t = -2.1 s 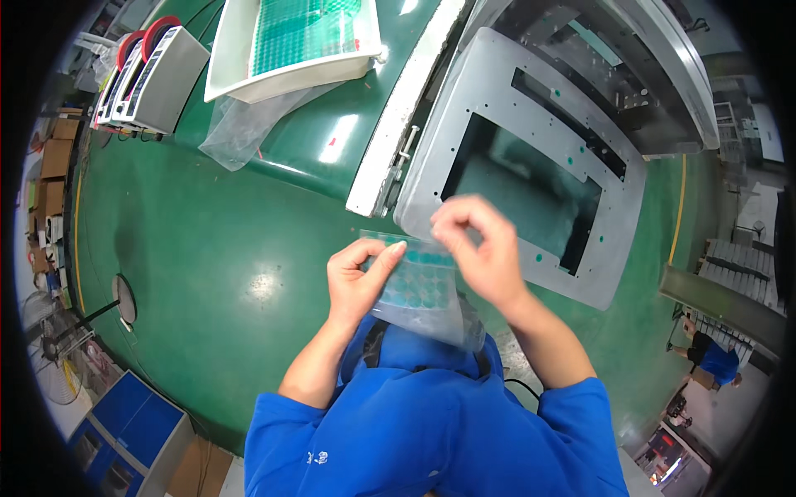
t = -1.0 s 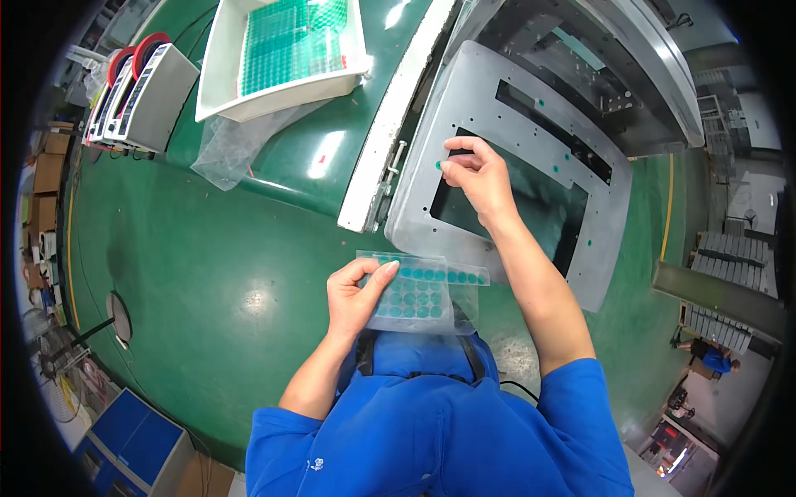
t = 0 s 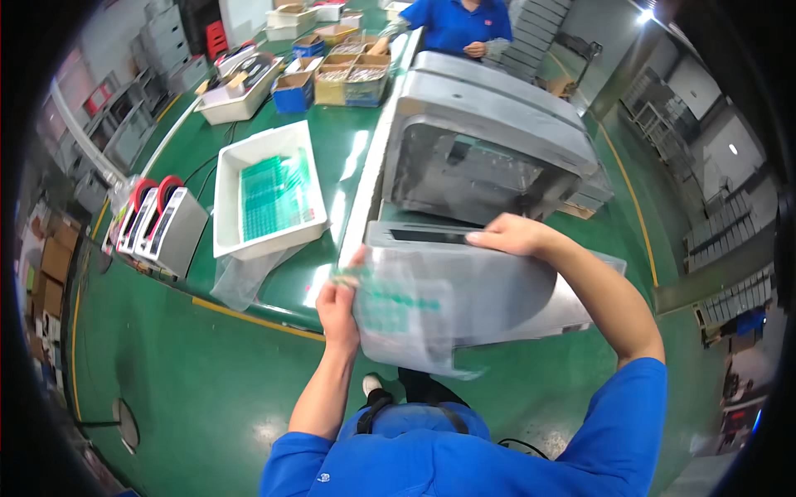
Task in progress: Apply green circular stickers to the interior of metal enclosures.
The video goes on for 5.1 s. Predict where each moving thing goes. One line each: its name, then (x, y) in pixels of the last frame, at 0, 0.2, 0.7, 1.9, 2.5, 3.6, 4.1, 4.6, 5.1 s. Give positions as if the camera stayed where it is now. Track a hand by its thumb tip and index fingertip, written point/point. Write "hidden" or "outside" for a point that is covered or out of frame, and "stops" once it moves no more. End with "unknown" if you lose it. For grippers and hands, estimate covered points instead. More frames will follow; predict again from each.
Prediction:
clear sheets of green dot stickers: (398, 313) (400, 270) (412, 214) (386, 188) (393, 186) (474, 423) (484, 425) (308, 372) (503, 304)
gray metal enclosure: (479, 283) (498, 238) (423, 191) (478, 160) (490, 192) stops
gray metal enclosure: hidden hidden hidden hidden hidden outside outside (475, 326) (460, 296)
left hand: (346, 282)/(354, 287) (336, 204)/(349, 205) (343, 190)/(354, 196) (356, 138)/(365, 151) (361, 165)/(356, 159) (474, 416)/(473, 412) (472, 413)/(464, 411) (248, 395)/(250, 390) (497, 300)/(493, 298)
right hand: (472, 240)/(487, 251) (566, 183)/(561, 177) (487, 226)/(477, 226) (544, 240)/(535, 232) (544, 327)/(546, 325) outside outside (489, 415)/(498, 392) (556, 313)/(566, 295)

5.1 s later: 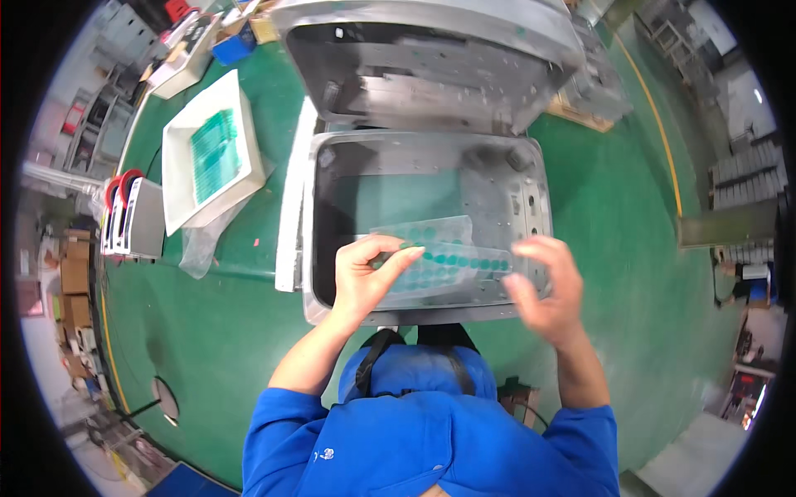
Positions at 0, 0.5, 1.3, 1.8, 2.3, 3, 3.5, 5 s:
clear sheets of green dot stickers: (425, 261) (440, 251) (426, 267) (425, 262) (424, 261) (412, 246) (426, 263) (428, 279)
green circular sticker: hidden (438, 220) (419, 172) (417, 173) (416, 173) (413, 166) stops
green circular sticker: hidden hidden hidden hidden hidden hidden (421, 234) (475, 209)
left hand: (415, 255)/(411, 252) (429, 230)/(428, 226) (413, 244)/(413, 247) (414, 241)/(413, 245) (414, 241)/(413, 242) (395, 226)/(394, 226) (415, 238)/(417, 239) (404, 247)/(404, 253)
right hand: (509, 277)/(524, 251) (448, 224)/(446, 219) (423, 174)/(424, 172) (423, 173)/(424, 171) (423, 173)/(422, 172) (427, 189)/(420, 181) (429, 236)/(427, 231) (479, 209)/(481, 209)

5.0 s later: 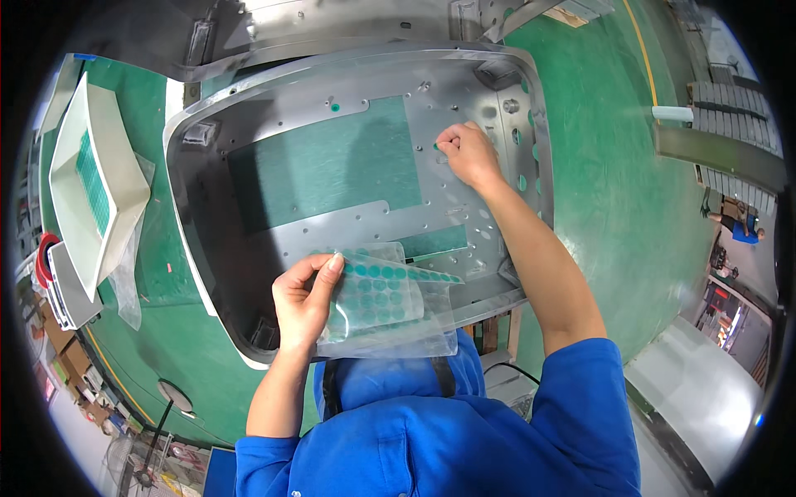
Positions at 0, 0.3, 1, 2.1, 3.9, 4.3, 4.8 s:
clear sheets of green dot stickers: (383, 298) (385, 296) (371, 283) (340, 486) (306, 376) (305, 375) (311, 353)
green circular sticker: hidden hidden hidden hidden (294, 360) (300, 357) (359, 217)
left hand: (339, 259)/(342, 261) (340, 258)/(342, 260) (319, 241)/(323, 247) (264, 478)/(263, 467) (290, 362)/(283, 356) (288, 360)/(282, 358) (286, 349)/(280, 346)
right hand: (443, 145)/(445, 144) (443, 145)/(444, 144) (434, 172)/(429, 147) outside/(326, 489) (306, 362)/(304, 353) (311, 358)/(304, 348) (363, 215)/(363, 212)

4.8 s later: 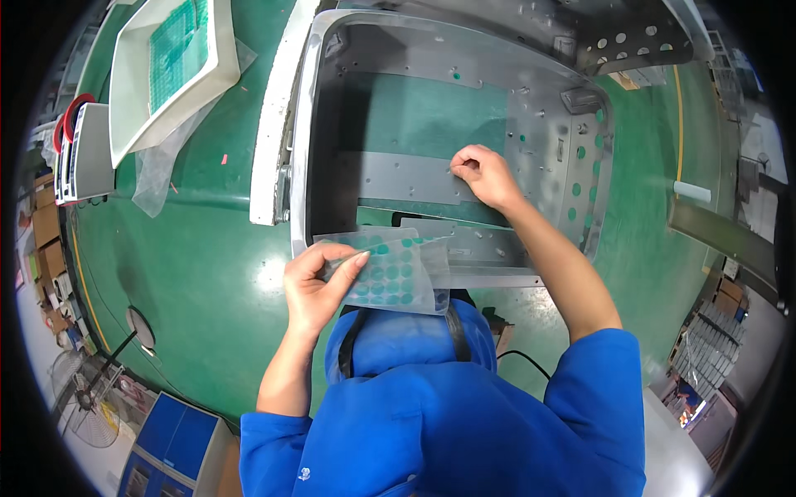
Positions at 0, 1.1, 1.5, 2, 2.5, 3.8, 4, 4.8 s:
clear sheets of green dot stickers: (388, 271) (386, 268) (389, 267) (402, 285) (418, 287) (397, 267) stops
green circular sticker: hidden hidden hidden (406, 263) (420, 260) (456, 192) stops
left hand: (361, 260)/(354, 257) (358, 260)/(349, 257) (358, 258)/(350, 255) (388, 272)/(379, 269) (401, 270)/(394, 265) (359, 259)/(350, 257) stops
right hand: (454, 170)/(454, 168) (453, 169)/(454, 168) (455, 164)/(455, 156) (424, 264)/(419, 255) (435, 262)/(436, 256) (464, 191)/(462, 191) (464, 191)/(461, 191) (461, 192)/(463, 177)

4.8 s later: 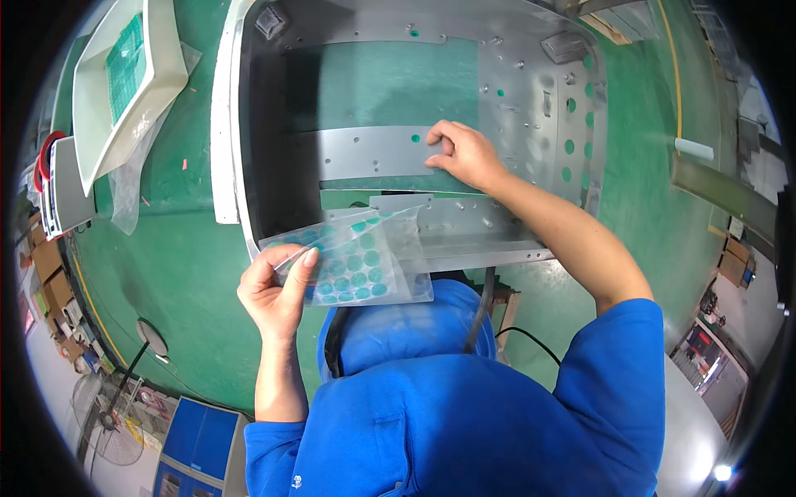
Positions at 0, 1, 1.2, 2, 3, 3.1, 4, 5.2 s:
clear sheets of green dot stickers: (356, 258) (365, 318) (365, 317) (332, 336) (343, 333) (343, 333) (318, 323) (320, 288)
green circular sticker: hidden (378, 290) (379, 287) (379, 208) (378, 208) (378, 208) hidden hidden
left hand: (312, 255)/(304, 252) (344, 310)/(335, 305) (344, 309)/(335, 303) (299, 347)/(290, 345) (309, 344)/(300, 340) (310, 345)/(300, 341) (288, 318)/(279, 315) (297, 257)/(292, 256)
right hand: (435, 162)/(436, 145) (399, 287)/(395, 285) (401, 285)/(399, 286) (390, 201)/(389, 201) (387, 201)/(388, 200) (388, 201)/(389, 200) (341, 233)/(331, 208) (314, 241)/(309, 234)

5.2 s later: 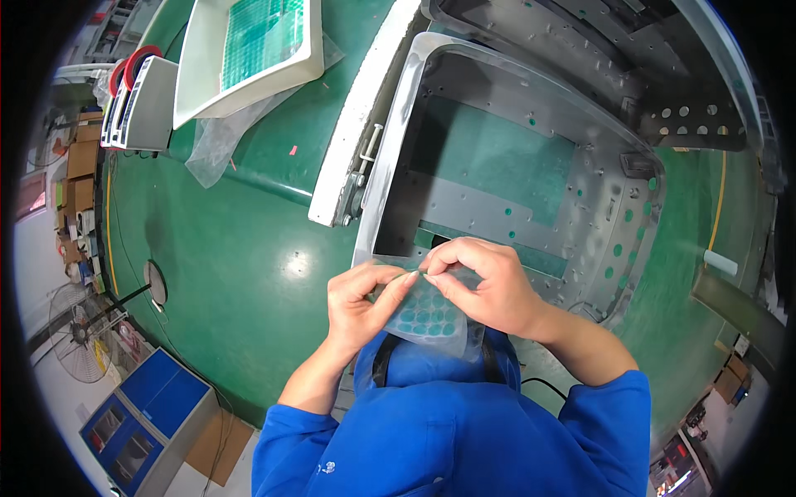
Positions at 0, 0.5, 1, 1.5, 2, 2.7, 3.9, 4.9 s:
clear sheets of green dot stickers: (425, 311) (427, 290) (441, 290) (444, 287) (444, 286) (443, 285) (375, 355) (487, 405)
green circular sticker: (420, 272) (431, 186) hidden hidden hidden (414, 133) hidden hidden
left hand: (410, 279)/(406, 277) (409, 267)/(403, 267) (415, 293)/(410, 286) (416, 293)/(411, 285) (416, 292)/(411, 285) (416, 289)/(410, 282) (317, 335)/(315, 333) (453, 371)/(475, 379)
right hand: (437, 272)/(436, 265) (439, 182)/(441, 178) (424, 130)/(425, 127) (421, 129)/(421, 125) (424, 131)/(426, 131) (436, 134)/(433, 130) (506, 335)/(507, 311) (521, 390)/(524, 379)

